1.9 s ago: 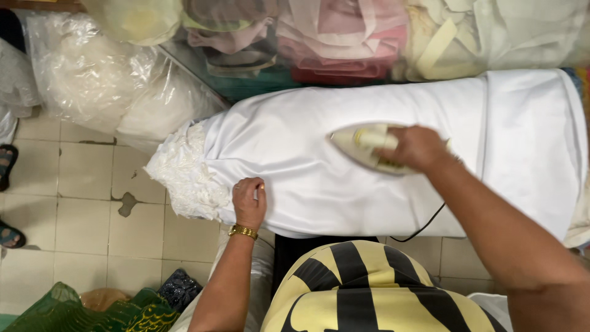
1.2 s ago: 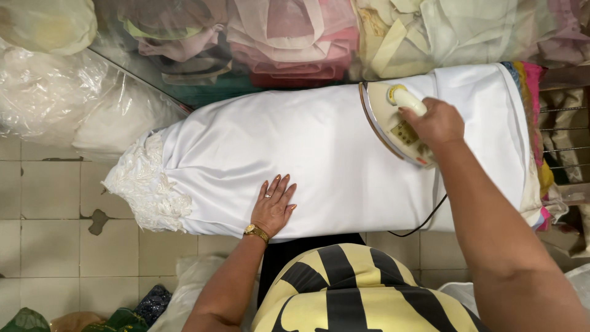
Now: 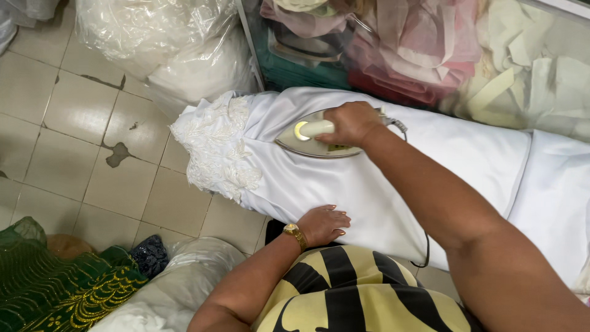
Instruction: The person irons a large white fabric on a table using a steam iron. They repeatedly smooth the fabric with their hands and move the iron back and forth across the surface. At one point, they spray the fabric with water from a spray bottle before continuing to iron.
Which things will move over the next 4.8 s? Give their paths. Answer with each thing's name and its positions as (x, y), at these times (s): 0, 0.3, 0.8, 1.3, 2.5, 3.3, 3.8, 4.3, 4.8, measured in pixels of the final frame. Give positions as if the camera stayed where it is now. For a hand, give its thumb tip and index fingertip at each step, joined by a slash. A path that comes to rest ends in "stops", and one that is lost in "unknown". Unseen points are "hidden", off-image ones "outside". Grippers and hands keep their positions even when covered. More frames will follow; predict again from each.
cream steam iron: (323, 136) (345, 141) (332, 138) (317, 137) (444, 205) (385, 168) (357, 156) (398, 202) (330, 179)
left hand: (345, 231)/(349, 225) (345, 232)/(351, 226) (343, 232)/(347, 225) (342, 230)/(346, 224) (368, 207)/(377, 187) (342, 243)/(344, 242) (340, 240)/(345, 241) (333, 242)/(340, 243) (293, 236)/(300, 229)
right hand: (317, 140)/(331, 127) (342, 145)/(354, 133) (325, 139)/(341, 131) (310, 140)/(327, 131) (467, 218)/(483, 204) (392, 180)/(404, 160) (359, 159)/(377, 152) (408, 217)/(423, 203) (325, 189)/(339, 175)

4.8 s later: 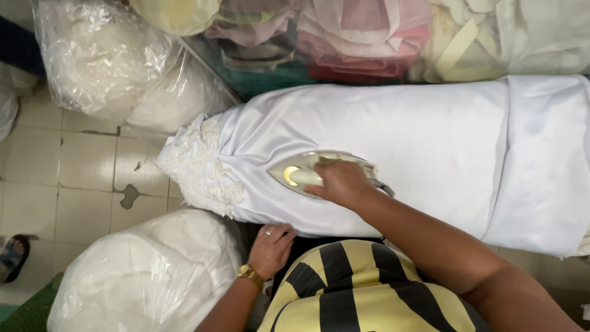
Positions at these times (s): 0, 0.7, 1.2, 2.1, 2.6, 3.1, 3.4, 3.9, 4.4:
cream steam iron: (318, 175) (437, 171) (470, 146) (438, 216) outside outside outside stops
left hand: (291, 239)/(296, 231) (348, 191)/(351, 167) (348, 177)/(347, 154) (313, 195)/(319, 186) (337, 199)/(342, 191) (297, 201)/(297, 200) (281, 183)/(282, 181) (255, 164)/(256, 157) (275, 219)/(284, 213)
right hand: (307, 188)/(320, 171) (435, 177)/(452, 160) (467, 149)/(489, 140) (433, 205)/(441, 203) outside unknown

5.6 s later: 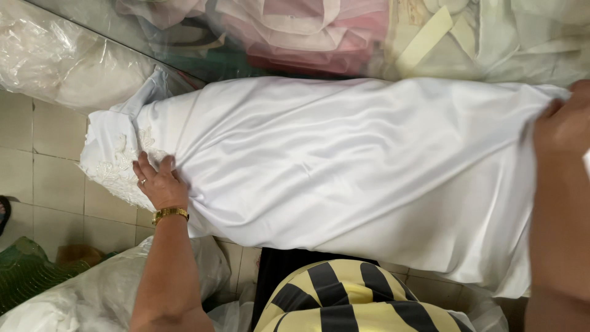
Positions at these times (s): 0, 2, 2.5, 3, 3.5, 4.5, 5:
pink spray bottle with orange nozzle: hidden outside (402, 241) (354, 222) (373, 242) (454, 64) hidden
left hand: (171, 175)/(170, 160) (263, 229)/(269, 222) (279, 236)/(285, 228) (284, 242)/(287, 237) (285, 241)/(288, 237) (286, 234)/(293, 231) unknown

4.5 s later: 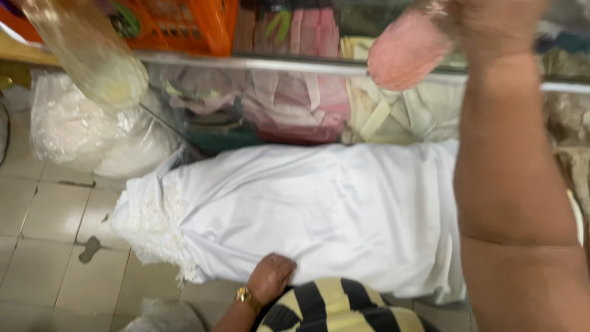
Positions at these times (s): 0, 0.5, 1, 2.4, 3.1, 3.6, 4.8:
cream steam iron: (539, 224) (539, 224) (529, 223) (291, 207) (266, 237) (264, 224) (312, 227)
white satin dress with lace bodice: (327, 214) (327, 214) (327, 214) (327, 214) (327, 214) (304, 208) (311, 210)
pink spray bottle with orange nozzle: (379, 110) outside outside hidden hidden hidden hidden

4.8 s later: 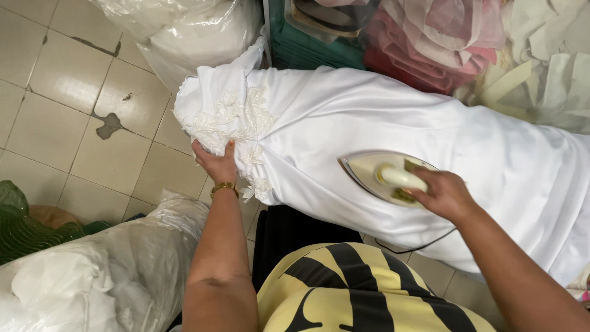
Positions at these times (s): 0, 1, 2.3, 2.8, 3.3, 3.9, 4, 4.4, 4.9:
cream steam iron: (389, 179) (303, 143) (396, 127) (308, 127) (460, 140) (433, 173) (439, 149) (394, 185) (379, 126)
white satin dress with lace bodice: (378, 157) (365, 154) (384, 165) stops
left hand: (231, 142)/(197, 141) (190, 125)/(186, 131) (223, 174)/(217, 166) (295, 208)/(303, 204) (330, 195)/(335, 192) (337, 183)/(338, 174) (335, 194)/(334, 182) (321, 201)/(324, 196) (317, 204)/(320, 201)
right hand: (406, 190)/(408, 170) (301, 148)/(310, 136) (407, 124)/(413, 110) (297, 129)/(308, 121) (469, 135)/(477, 128) (439, 182)/(444, 162) (445, 151)/(455, 137) (393, 196)/(398, 176) (377, 124)/(388, 116)

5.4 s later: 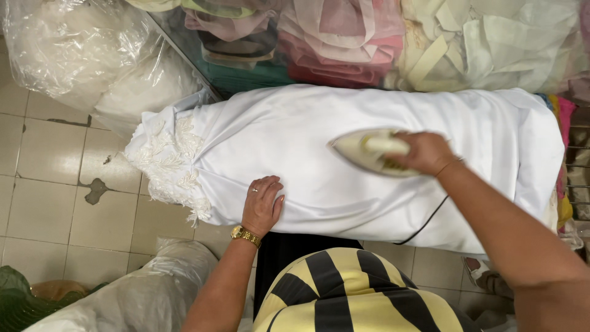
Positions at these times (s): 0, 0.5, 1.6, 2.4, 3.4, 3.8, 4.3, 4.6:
cream steam iron: (380, 152) (328, 124) (400, 132) (274, 138) (345, 154) (345, 143) (385, 219) (404, 168)
left hand: (282, 195)/(281, 187) (266, 219)/(267, 214) (279, 212)/(282, 209) (261, 218)/(263, 216) (251, 188)/(251, 185) (214, 164)/(209, 146) (148, 149)/(151, 140) (222, 168)/(217, 156)
right hand: (388, 157)/(392, 136) (329, 123)/(340, 110) (406, 126)/(417, 117) (267, 136)/(278, 128) (344, 162)/(348, 141) (341, 143)/(354, 132) (386, 240)/(396, 226) (413, 173)/(430, 166)

